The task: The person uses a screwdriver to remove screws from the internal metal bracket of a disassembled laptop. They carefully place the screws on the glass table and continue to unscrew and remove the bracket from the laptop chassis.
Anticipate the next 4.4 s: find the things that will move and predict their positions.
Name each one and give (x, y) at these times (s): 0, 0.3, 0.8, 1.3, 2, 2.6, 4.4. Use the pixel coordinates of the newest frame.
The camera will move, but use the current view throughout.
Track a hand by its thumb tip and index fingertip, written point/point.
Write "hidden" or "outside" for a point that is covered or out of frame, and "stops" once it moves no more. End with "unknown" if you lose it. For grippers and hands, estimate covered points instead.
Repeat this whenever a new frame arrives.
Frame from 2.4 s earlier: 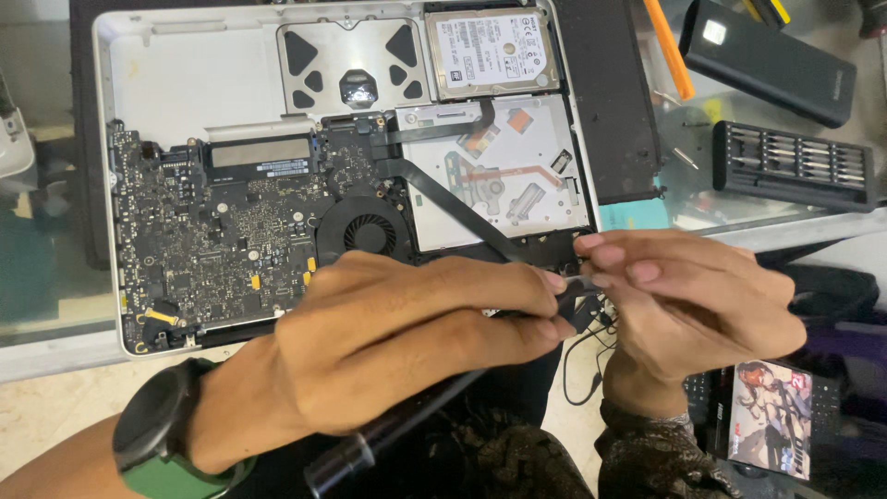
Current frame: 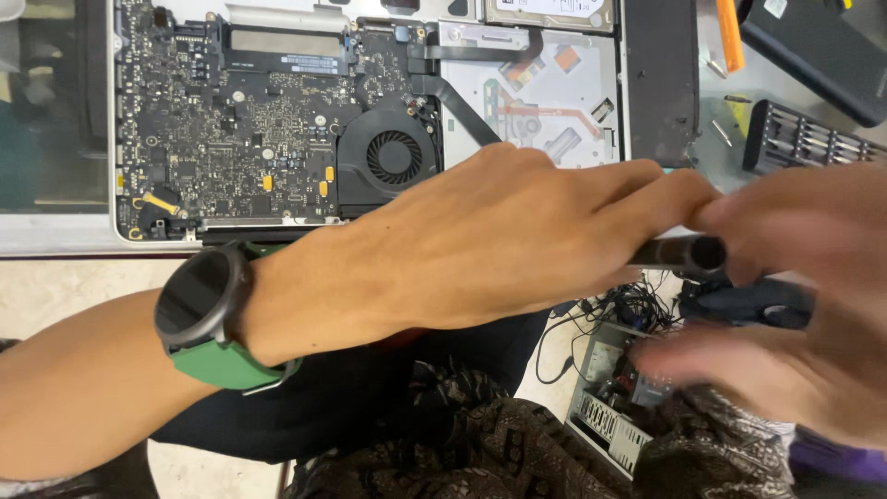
black precision screwdriver: (672, 254) (683, 217) (697, 167) (682, 173) (692, 171) (702, 173) hidden
left hand: (625, 241)/(685, 201) (638, 232)/(661, 192) (623, 228)/(612, 182) (618, 230)/(611, 179) (616, 224)/(605, 186) (625, 220)/(607, 182) (622, 211)/(642, 191)
right hand: (657, 382)/(709, 226) (636, 264)/(710, 172) (658, 201)/(784, 94) (650, 194)/(778, 98) (661, 203)/(787, 104) (664, 204)/(800, 104) (604, 136)/(666, 132)

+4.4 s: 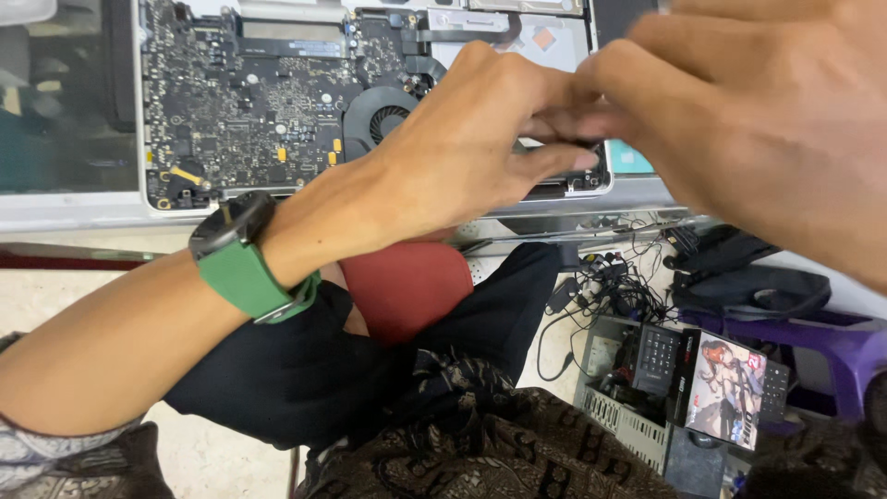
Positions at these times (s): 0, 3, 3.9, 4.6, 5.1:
black precision screwdriver: hidden (658, 255) (519, 423) (513, 418) (525, 409)
left hand: (590, 163)/(605, 142) (251, 323)/(227, 329) (388, 476)/(317, 469) (396, 474)/(338, 469) outside/(352, 465)
right hand: (569, 98)/(622, 91) (715, 263)/(698, 241) (534, 438)/(538, 405) (518, 427)/(535, 411) (530, 423)/(548, 402)

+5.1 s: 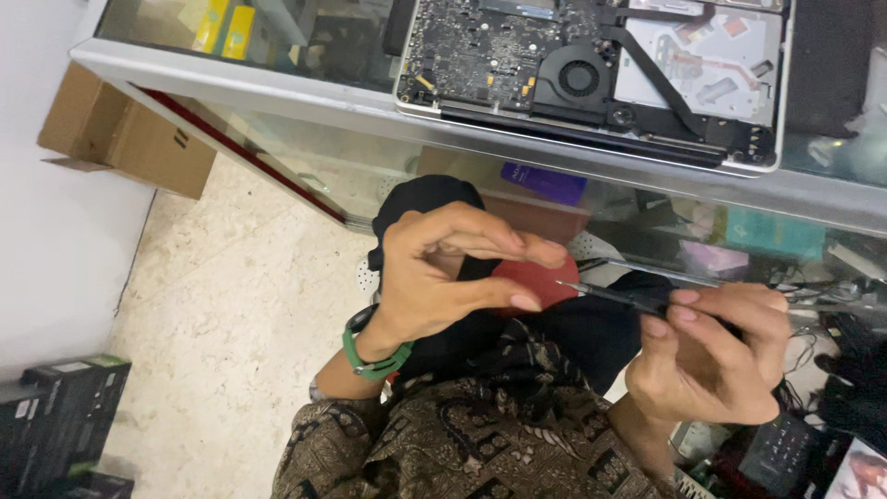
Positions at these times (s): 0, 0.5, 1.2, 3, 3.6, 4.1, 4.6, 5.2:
black precision screwdriver: (651, 306) (791, 141) (758, 154) hidden hidden hidden (760, 122) (837, 102)
left hand: (538, 309)/(521, 252) (624, 48)/(638, 34) (583, 60)/(606, 61) (667, 29)/(637, 44) (657, 46)/(651, 55) (648, 71)/(660, 65) (655, 48)/(675, 32) (671, 27)/outside
right hand: (656, 314)/(676, 308) (822, 141)/(842, 131) (791, 172)/(752, 133) unknown

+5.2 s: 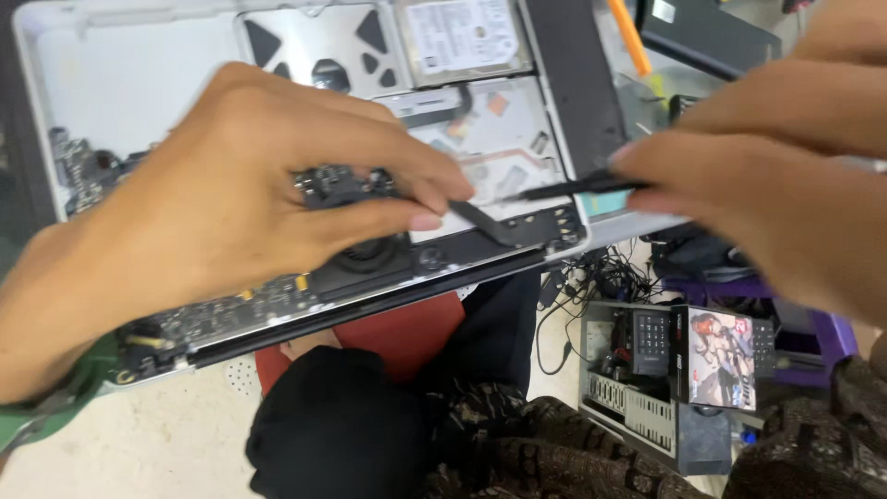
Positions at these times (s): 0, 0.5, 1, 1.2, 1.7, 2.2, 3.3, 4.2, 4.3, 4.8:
black precision screwdriver: (617, 183) (786, 131) (807, 135) (791, 147) hidden hidden hidden (701, 354) (720, 394) (600, 429)
small metal bracket: hidden hidden hidden hidden hidden hidden hidden (761, 335) (737, 366) (636, 415)
left hand: (439, 236)/(464, 194) (682, 159)/(686, 135) (736, 140)/(721, 146) (742, 134)/(727, 150) (690, 173)/(669, 183) (698, 195)/(677, 202) (726, 230)/(718, 240) (761, 392)/(698, 376) (753, 428)/(698, 436) (633, 450)/(634, 418)
right hand: (682, 209)/(644, 150) (784, 154)/(782, 103) (800, 145)/(804, 110) (735, 165)/(730, 121) (690, 171)/(689, 165) (699, 183)/(695, 184) (733, 208)/(732, 210) (745, 353)/(738, 336) (723, 385)/(716, 363) (642, 407)/(635, 405)

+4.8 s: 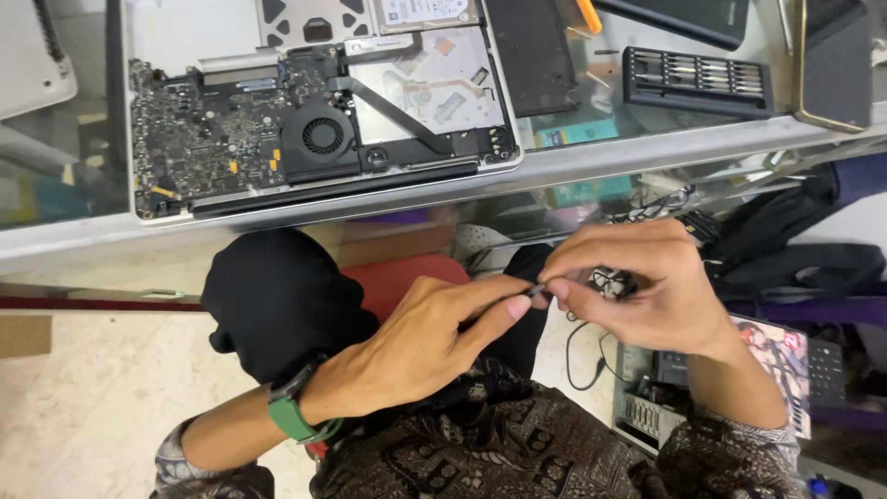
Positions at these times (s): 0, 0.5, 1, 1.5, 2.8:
black precision screwdriver: (502, 298) (477, 284) (447, 303) (436, 303) (430, 323)
small metal bracket: (538, 291) (549, 291) (646, 215) (583, 89) hidden
left hand: (520, 308)/(541, 300) (519, 306)/(522, 290) (486, 300)/(493, 321) (499, 309)/(501, 302) (493, 330)/(496, 324)
right hand: (547, 288)/(540, 285) (570, 281)/(564, 279) (661, 219)/(652, 223) (600, 82)/(596, 76) (802, 43)/(880, 83)

